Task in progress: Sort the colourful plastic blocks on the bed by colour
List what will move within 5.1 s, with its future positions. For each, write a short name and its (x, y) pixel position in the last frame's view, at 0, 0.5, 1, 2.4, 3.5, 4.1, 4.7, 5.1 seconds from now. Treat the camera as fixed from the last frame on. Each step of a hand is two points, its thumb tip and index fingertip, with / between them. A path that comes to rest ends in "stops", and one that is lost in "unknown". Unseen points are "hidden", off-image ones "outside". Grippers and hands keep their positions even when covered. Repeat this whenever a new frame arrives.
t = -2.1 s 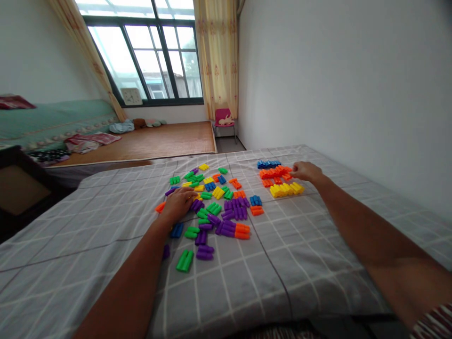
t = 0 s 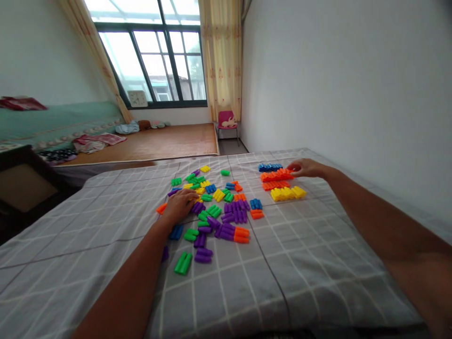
orange plastic block: (289, 172) (294, 183) hidden hidden hidden hidden hidden hidden
orange plastic block: (239, 198) (239, 198) (239, 198) (244, 178) (244, 185) (269, 181) hidden hidden
yellow plastic block: hidden hidden hidden hidden hidden hidden (168, 230) (181, 218)
blue plastic block: (177, 233) (177, 233) (177, 233) (177, 233) (177, 233) (177, 233) (177, 233) (186, 226)
left hand: (197, 200)/(200, 198) (196, 200)/(199, 198) (192, 196)/(198, 194) (193, 197)/(199, 195) (195, 198)/(199, 196) (196, 198)/(200, 196) (173, 189)/(179, 185) (157, 187)/(162, 182)
right hand: (291, 175)/(286, 172) (299, 183)/(294, 182) (244, 192)/(246, 192) (244, 184)/(236, 177) (248, 187)/(243, 183) (273, 186)/(264, 182) (227, 201)/(219, 201) (150, 269)/(147, 258)

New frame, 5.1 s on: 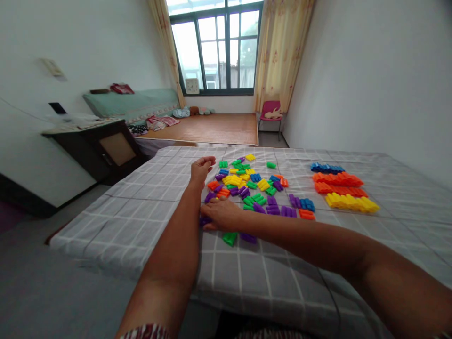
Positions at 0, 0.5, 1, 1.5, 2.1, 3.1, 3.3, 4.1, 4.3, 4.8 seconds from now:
orange plastic block: (213, 186) (214, 185) (232, 161) (337, 165) (337, 172) hidden hidden hidden hidden hidden
yellow plastic block: (228, 195) (242, 185) (240, 191) stops
blue plastic block: (233, 203) (243, 199) stops
yellow plastic block: hidden hidden hidden hidden hidden hidden hidden (243, 174) (262, 167) (280, 189)
left hand: (212, 164)/(215, 160) (211, 189)/(219, 185) (238, 168)/(231, 167) (331, 170)/(331, 162) (332, 176)/(330, 169) (244, 185)/(247, 182) (249, 189)/(254, 186) (229, 181)/(235, 180) (241, 181)/(247, 179) (248, 184)/(249, 181)
right hand: (205, 228)/(202, 218) (248, 195)/(244, 191) (361, 162)/(356, 164) (361, 167)/(350, 172) (358, 169)/(348, 175) (322, 173)/(314, 170) (273, 190)/(267, 180) (244, 179)/(239, 173) (261, 171)/(261, 171) (281, 193)/(277, 186)

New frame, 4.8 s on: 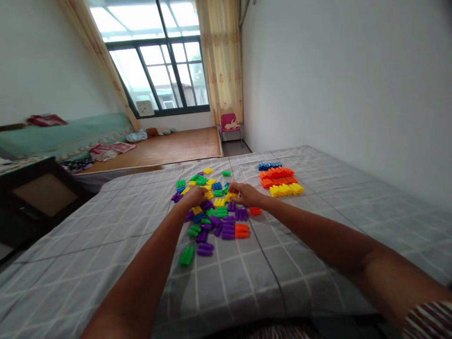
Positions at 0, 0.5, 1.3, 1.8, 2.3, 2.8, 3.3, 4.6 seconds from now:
yellow plastic block: (231, 196) (287, 169) (294, 201) (291, 202) (291, 203) (289, 201) hidden (292, 200)
yellow plastic block: (208, 195) (206, 193) (276, 204) (278, 204) (278, 203) stops
purple plastic block: hidden hidden (287, 209) (297, 205) (277, 204) (258, 203) (241, 203) (312, 176)
left hand: (206, 198)/(208, 195) (205, 192)/(206, 188) (276, 205)/(274, 199) (279, 210)/(275, 204) (273, 209)/(275, 202) (268, 202)/(268, 198) (215, 204)/(220, 200) (214, 202)/(217, 198)
right hand: (233, 199)/(228, 194) (289, 167)/(294, 165) (289, 204)/(289, 199) (292, 212)/(295, 206) (298, 208)/(296, 202) (291, 201)/(294, 199) (246, 204)/(237, 202) (309, 182)/(308, 175)

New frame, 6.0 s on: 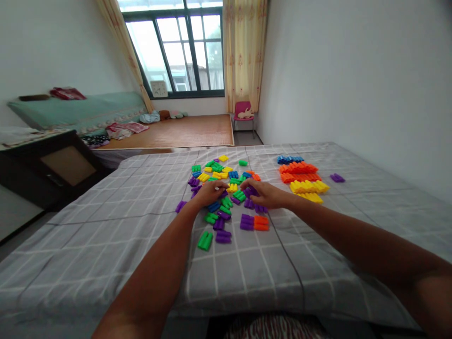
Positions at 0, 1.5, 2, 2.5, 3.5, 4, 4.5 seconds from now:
purple plastic block: (249, 192) (339, 173) (332, 169) stops
green plastic block: hidden hidden hidden (214, 165) (214, 165) (213, 163) (330, 161)
left hand: (224, 189)/(230, 188) (228, 186)/(228, 186) (228, 187)/(227, 186) (221, 180)/(225, 178) (201, 182)/(202, 185) (201, 183)/(203, 185) unknown
right hand: (253, 198)/(241, 189) (333, 174)/(340, 173) (326, 174)/(331, 169) (327, 176)/(333, 171) (217, 162)/(211, 158) (212, 161)/(212, 161) (329, 159)/(326, 159)

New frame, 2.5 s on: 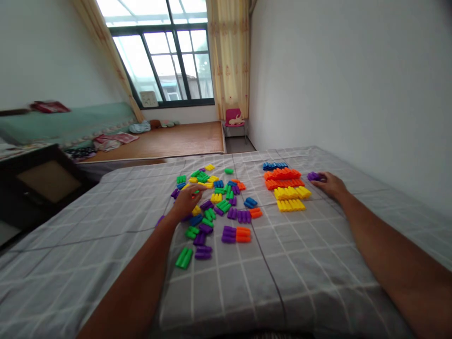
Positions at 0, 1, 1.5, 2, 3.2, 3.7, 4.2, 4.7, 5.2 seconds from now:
green plastic block: (201, 175) (201, 175) (199, 174) (312, 166) (322, 188) (320, 185) (322, 189) stops
left hand: (204, 192)/(209, 190) (185, 195)/(187, 197) (185, 196)/(188, 198) unknown
right hand: (311, 181)/(317, 175) (203, 172)/(197, 169) (196, 172)/(196, 172) (310, 164)/(308, 164) (307, 173)/(313, 167) (316, 190)/(319, 187) (291, 179)/(293, 175) (204, 181)/(202, 177) (196, 189)/(198, 188)

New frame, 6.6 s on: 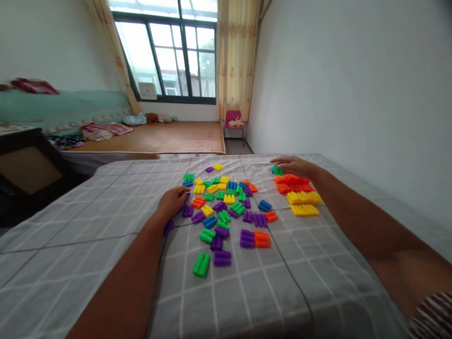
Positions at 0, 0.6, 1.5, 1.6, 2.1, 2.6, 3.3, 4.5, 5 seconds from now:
green plastic block: (278, 170) (337, 184) (333, 190) stops
green plastic block: hidden hidden hidden (241, 188) (241, 188) (241, 191) (237, 179) (341, 170) (330, 190)
left hand: (186, 193)/(190, 191) (190, 193)/(192, 192) (191, 195)/(194, 193) (192, 194)/(194, 192) (184, 192)/(189, 189) (183, 193)/(188, 190) (213, 193)/(217, 190) (190, 189)/(193, 187) (192, 190)/(192, 187)
right hand: (276, 167)/(271, 164) (337, 184)/(343, 184) (327, 196)/(331, 188) (327, 192)/(331, 181) (246, 194)/(240, 189) (242, 194)/(236, 190) (234, 188)/(234, 183) (342, 173)/(337, 170) (343, 185)/(344, 184)

